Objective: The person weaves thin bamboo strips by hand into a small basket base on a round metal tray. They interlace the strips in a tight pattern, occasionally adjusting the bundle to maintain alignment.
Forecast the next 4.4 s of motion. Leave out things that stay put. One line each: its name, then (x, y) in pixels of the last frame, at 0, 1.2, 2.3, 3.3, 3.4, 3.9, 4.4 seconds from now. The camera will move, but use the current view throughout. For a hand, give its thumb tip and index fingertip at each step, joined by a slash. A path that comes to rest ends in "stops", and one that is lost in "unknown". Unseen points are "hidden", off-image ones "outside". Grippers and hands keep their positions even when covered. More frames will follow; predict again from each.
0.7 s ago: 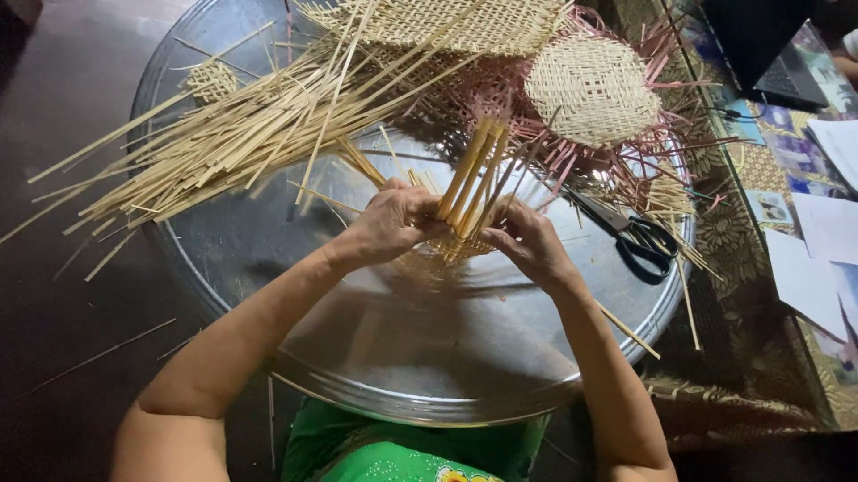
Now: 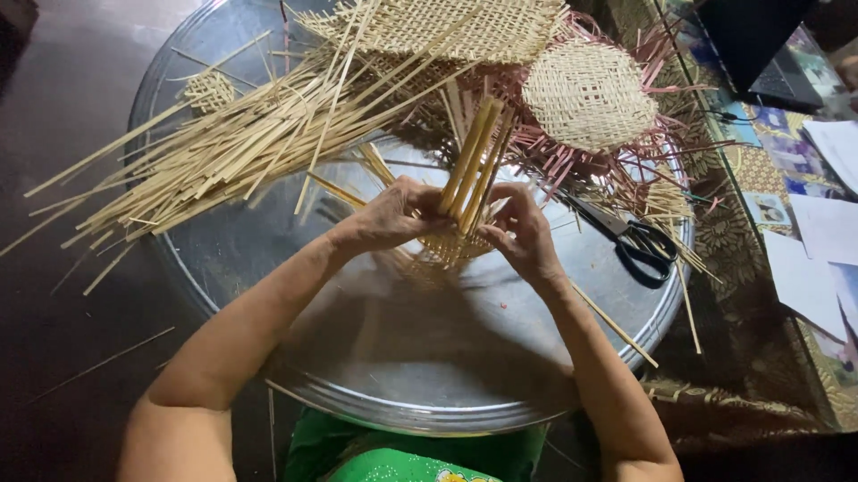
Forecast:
partly woven bamboo basket base: (456, 230) (487, 222) (487, 254) (488, 244) stops
left hand: (464, 227)/(451, 230) (493, 217)/(494, 207) (477, 256)/(468, 255) (509, 252)/(497, 243) (502, 248)/(487, 242) (502, 254)/(499, 233) (506, 246)/(496, 245)
right hand: (475, 225)/(492, 194) (539, 218)/(567, 209) (524, 239)/(514, 237) (522, 219)/(515, 220) (523, 220)/(515, 225) (520, 222)/(532, 217) (504, 231)/(511, 228)

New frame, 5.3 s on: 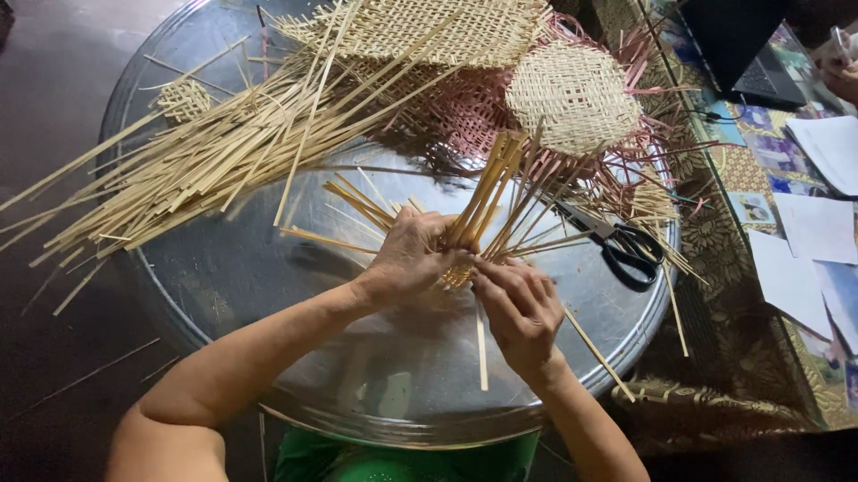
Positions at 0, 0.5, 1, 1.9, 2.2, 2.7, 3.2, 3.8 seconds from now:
partly woven bamboo basket base: (460, 252) (464, 251) (464, 255) (461, 263) (460, 263) (455, 263) (456, 269) (465, 274)
left hand: (484, 258)/(465, 256) (487, 256)/(483, 247) (485, 265)/(472, 258) (482, 269)/(459, 273) (477, 271)/(460, 267) (472, 268)/(451, 264) (476, 271)/(453, 270) (469, 288)/(439, 280)
right hand: (474, 279)/(469, 279) (507, 244)/(496, 241) (492, 242)/(506, 248) (496, 260)/(506, 250) (487, 249)/(496, 242) (480, 267)/(483, 252) (474, 273)/(481, 252) (570, 222)/(561, 217)

